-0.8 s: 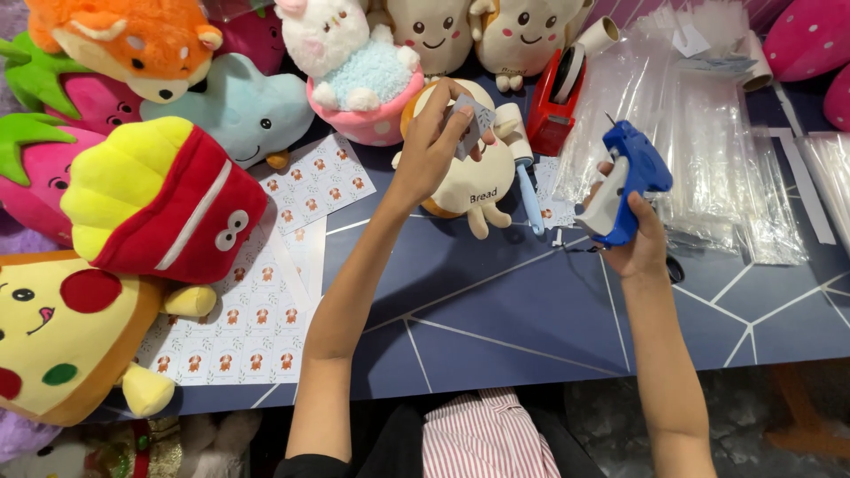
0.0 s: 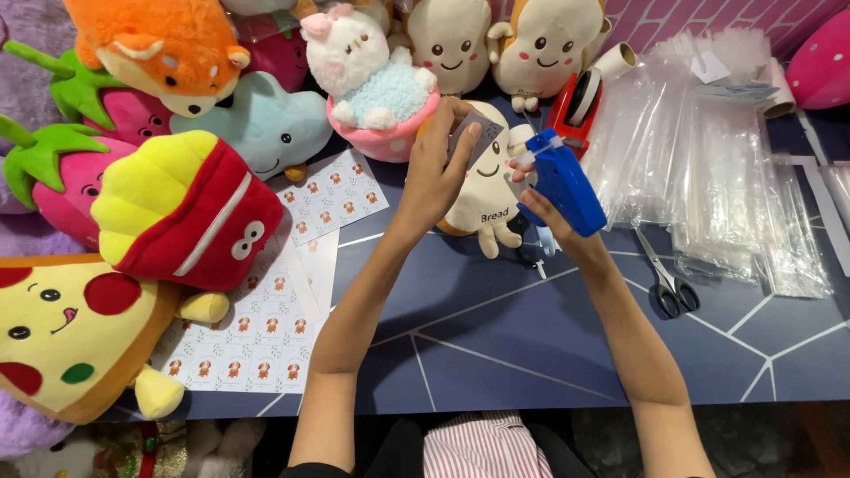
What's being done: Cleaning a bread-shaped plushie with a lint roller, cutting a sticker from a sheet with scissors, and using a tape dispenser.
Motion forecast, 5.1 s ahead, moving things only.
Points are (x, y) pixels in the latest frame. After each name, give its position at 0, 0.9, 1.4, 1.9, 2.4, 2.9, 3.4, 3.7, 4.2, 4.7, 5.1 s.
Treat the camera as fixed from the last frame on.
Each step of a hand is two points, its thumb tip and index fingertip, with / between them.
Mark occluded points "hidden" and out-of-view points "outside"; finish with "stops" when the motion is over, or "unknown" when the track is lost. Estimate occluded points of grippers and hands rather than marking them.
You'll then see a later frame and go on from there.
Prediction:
blue tagging gun: (566, 183) (530, 215) (528, 217) (529, 217) (531, 217) (540, 214) (542, 214) (543, 213) (551, 201) (576, 174) (599, 179)
small grey paper tag: (478, 135) (507, 147) (506, 149) (507, 145) (511, 148) (513, 148) (514, 147) (515, 147) (524, 157) (534, 143) (560, 159)
left hand: (478, 124)/(479, 119) (509, 145)/(504, 134) (508, 146)/(506, 138) (507, 146)/(509, 138) (509, 145)/(508, 139) (499, 144)/(505, 144) (500, 146)/(505, 147) (501, 145)/(506, 147) (524, 154)/(525, 147) (488, 134)/(488, 111) (437, 131)/(419, 122)
right hand: (521, 195)/(520, 174) (506, 203)/(513, 196) (505, 205)/(512, 198) (504, 205)/(509, 197) (504, 206)/(509, 198) (512, 203)/(511, 206) (515, 198)/(511, 209) (515, 194)/(510, 210) (517, 189)/(510, 200) (543, 170)/(536, 184) (568, 174)/(554, 196)

